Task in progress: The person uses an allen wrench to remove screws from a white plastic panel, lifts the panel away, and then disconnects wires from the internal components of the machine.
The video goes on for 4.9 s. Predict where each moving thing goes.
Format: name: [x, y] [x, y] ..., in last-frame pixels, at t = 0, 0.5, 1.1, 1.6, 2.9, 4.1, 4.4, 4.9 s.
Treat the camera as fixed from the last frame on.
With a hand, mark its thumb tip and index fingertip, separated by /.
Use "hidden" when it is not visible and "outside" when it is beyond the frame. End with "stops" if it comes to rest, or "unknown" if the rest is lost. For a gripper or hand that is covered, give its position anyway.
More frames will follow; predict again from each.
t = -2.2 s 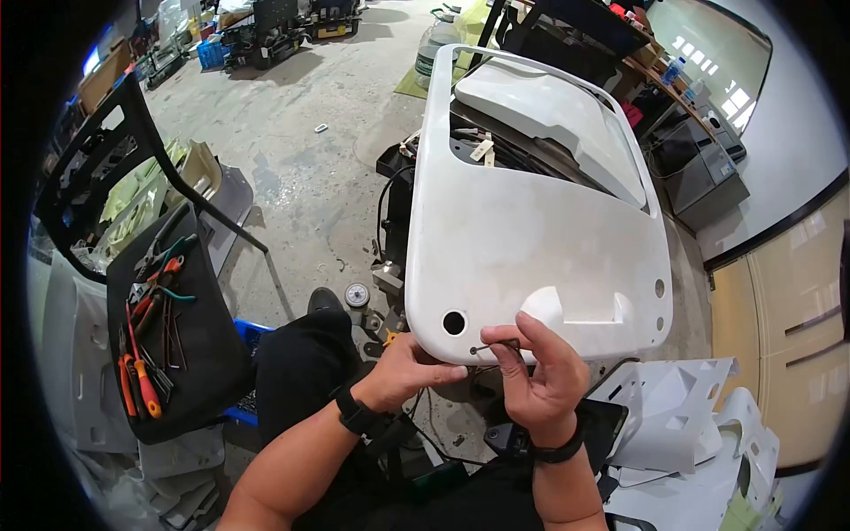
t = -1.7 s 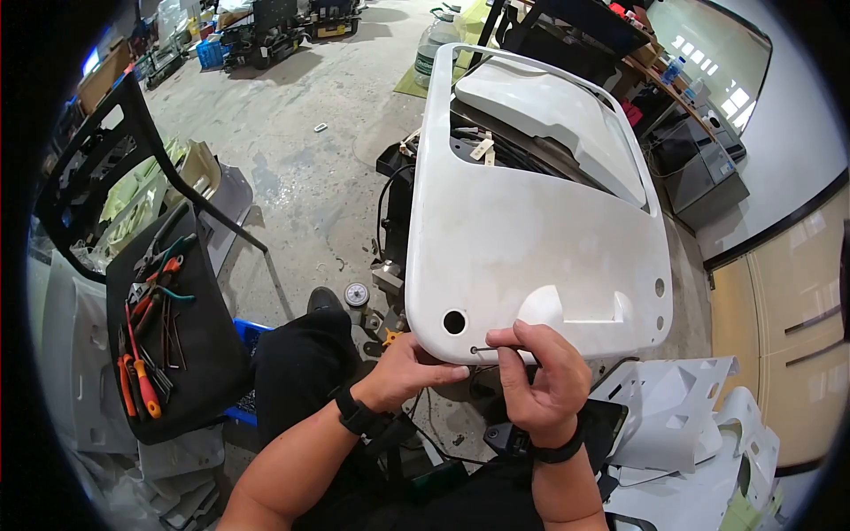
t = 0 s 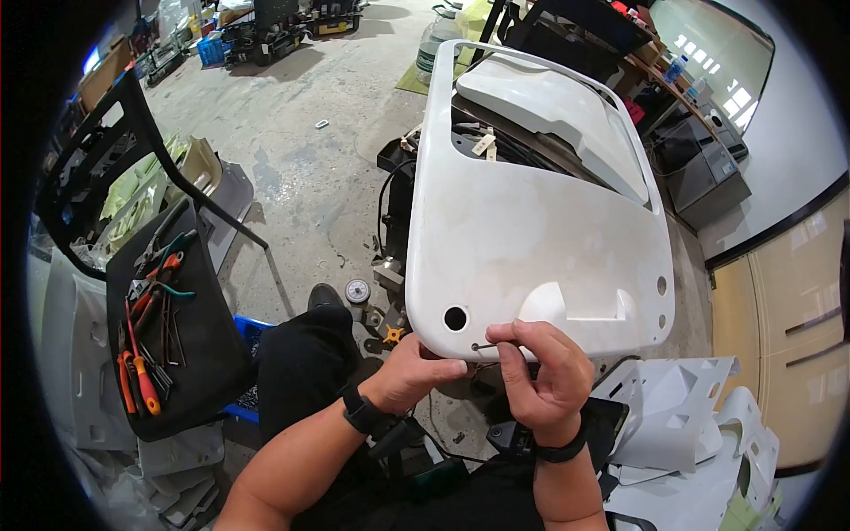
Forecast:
black allen wrench: hidden [504, 345] [501, 347] [501, 340] [499, 346] [549, 350] [600, 371] [701, 355]
left hand: [465, 367]/[476, 332] [464, 362]/[476, 329] [468, 362]/[477, 330] [466, 361]/[475, 331] [464, 361]/[474, 333] [461, 364]/[470, 336] [455, 355]/[467, 340] [412, 313]/[419, 296]

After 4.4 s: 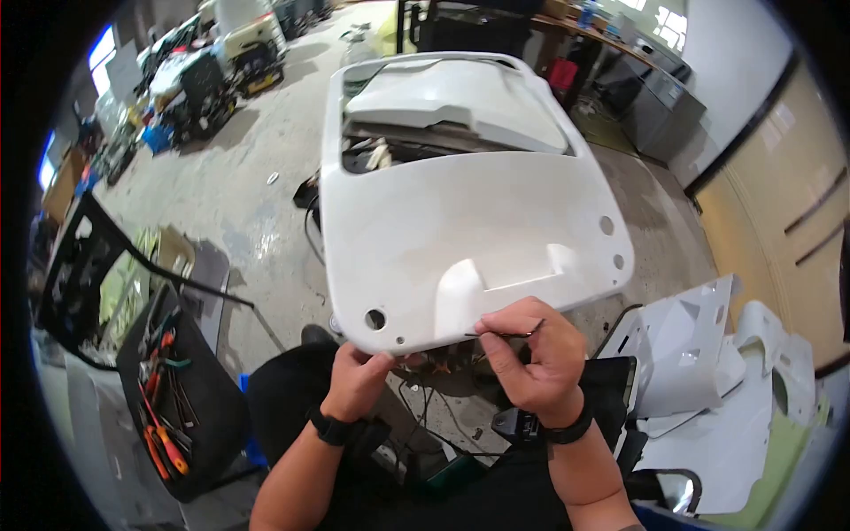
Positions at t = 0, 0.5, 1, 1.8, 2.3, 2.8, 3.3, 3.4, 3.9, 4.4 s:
black allen wrench: [510, 335] [653, 285] [658, 287] [643, 291] [627, 291] [610, 303] [603, 312] [601, 312] [603, 304] [623, 303]
left hand: [392, 353]/[405, 337] [338, 326]/[346, 309] [532, 345]/[529, 319] [582, 305]/[586, 296] [570, 319]/[579, 312] [561, 322]/[566, 309] [550, 324]/[559, 316] [557, 330]/[564, 328] [577, 326]/[572, 311] [587, 317]/[585, 311]
right hand: [492, 329]/[494, 321] [641, 281]/[639, 275] [653, 287]/[653, 282] [637, 296]/[639, 293] [625, 306]/[626, 303] [609, 316]/[615, 314] [599, 325]/[607, 322] [598, 324]/[605, 321] [598, 320]/[602, 314] [619, 316]/[622, 303]

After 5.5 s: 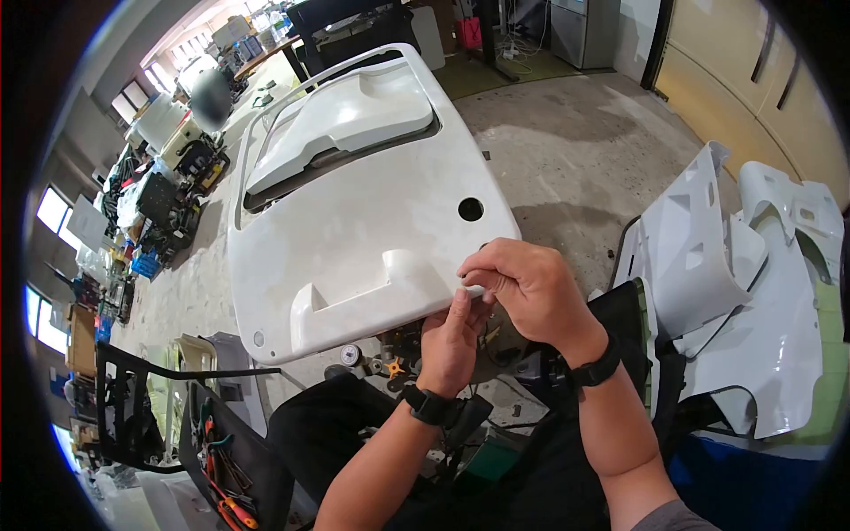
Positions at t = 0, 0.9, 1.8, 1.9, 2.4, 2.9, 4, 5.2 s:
black allen wrench: hidden hidden [490, 251] [493, 247] [489, 256] [484, 266] [503, 251] [494, 268]
right hand: [475, 274]/[477, 266] [481, 274]/[475, 268] [481, 258]/[473, 221] [481, 257]/[475, 219] [479, 260]/[472, 256] [490, 261]/[472, 251] [498, 249]/[501, 206] [499, 250]/[498, 235]

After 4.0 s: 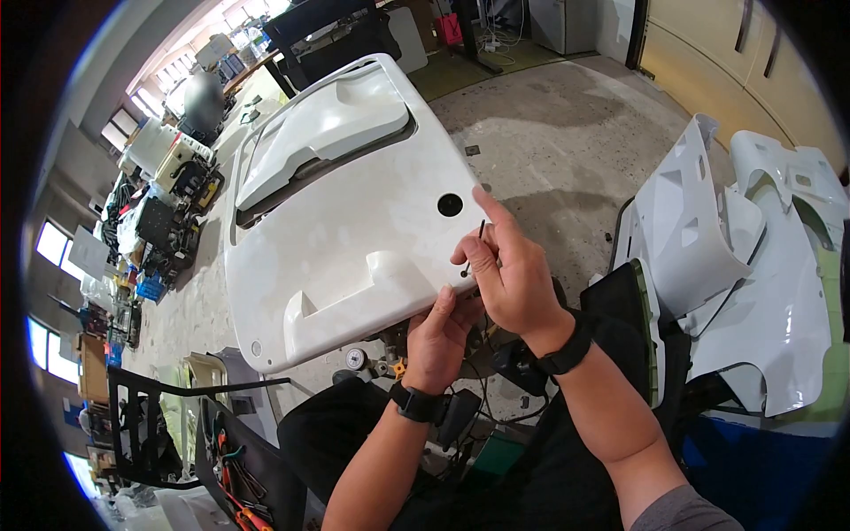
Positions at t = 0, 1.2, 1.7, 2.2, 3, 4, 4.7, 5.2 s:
black allen wrench: [475, 244] [468, 262] [466, 256] [466, 254] [467, 252] [464, 245] [463, 251] [463, 242]
right hand: [470, 242]/[471, 199] [472, 244]/[470, 229] [459, 263]/[459, 246] [464, 248]/[453, 242] [470, 239]/[477, 194] [461, 247]/[476, 191] [468, 245]/[457, 210] [460, 250]/[460, 215]

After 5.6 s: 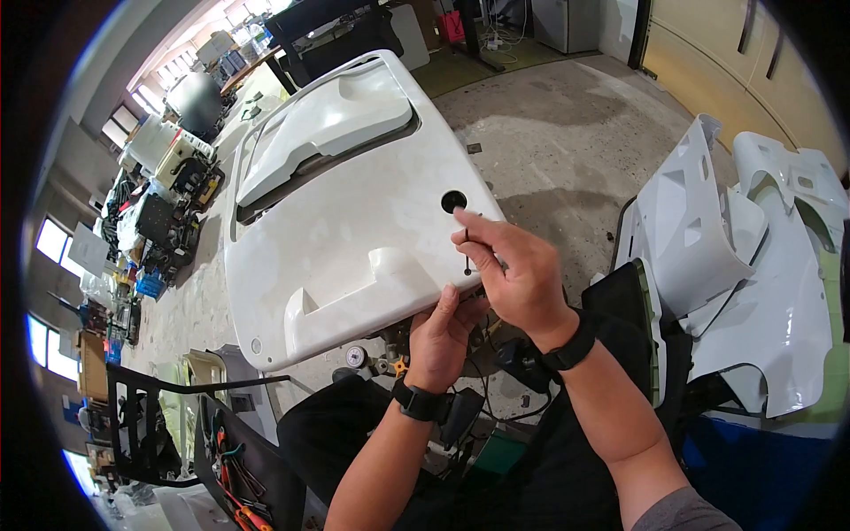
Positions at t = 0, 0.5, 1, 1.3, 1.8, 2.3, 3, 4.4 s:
left hand: [448, 288]/[460, 273] [449, 289]/[459, 273] [448, 289]/[461, 274] [448, 288]/[461, 271] [449, 288]/[458, 273] [446, 289]/[463, 275] [455, 296]/[463, 274] [460, 272]/[483, 251]
right hand: [468, 245]/[467, 208] [466, 246]/[465, 217] [469, 244]/[463, 225] [467, 250]/[460, 229] [465, 249]/[467, 225] [468, 248]/[472, 210] [473, 250]/[463, 226] [470, 241]/[471, 222]

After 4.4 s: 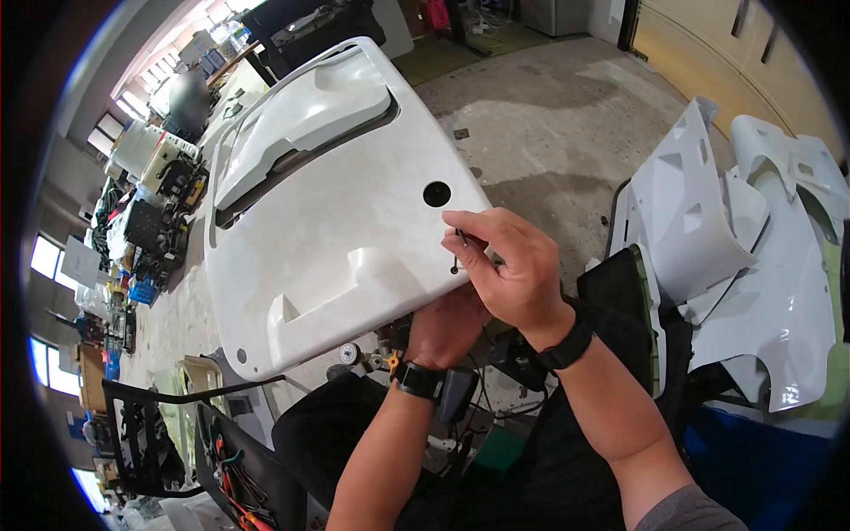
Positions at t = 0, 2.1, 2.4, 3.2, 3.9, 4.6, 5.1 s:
black allen wrench: [460, 240] [459, 242] [456, 242] [461, 244] [464, 244] [504, 225] [482, 233]
left hand: [447, 271]/[471, 246] [431, 264]/[464, 240] [447, 279]/[475, 261] [455, 300]/[463, 269] [441, 289]/[459, 272] [447, 285]/[455, 272] [445, 285]/[462, 269]
right hand: [454, 240]/[454, 219] [451, 238]/[450, 218] [447, 240]/[447, 220] [452, 241]/[452, 223] [458, 245]/[459, 224] [489, 227]/[490, 216] [475, 232]/[476, 225]

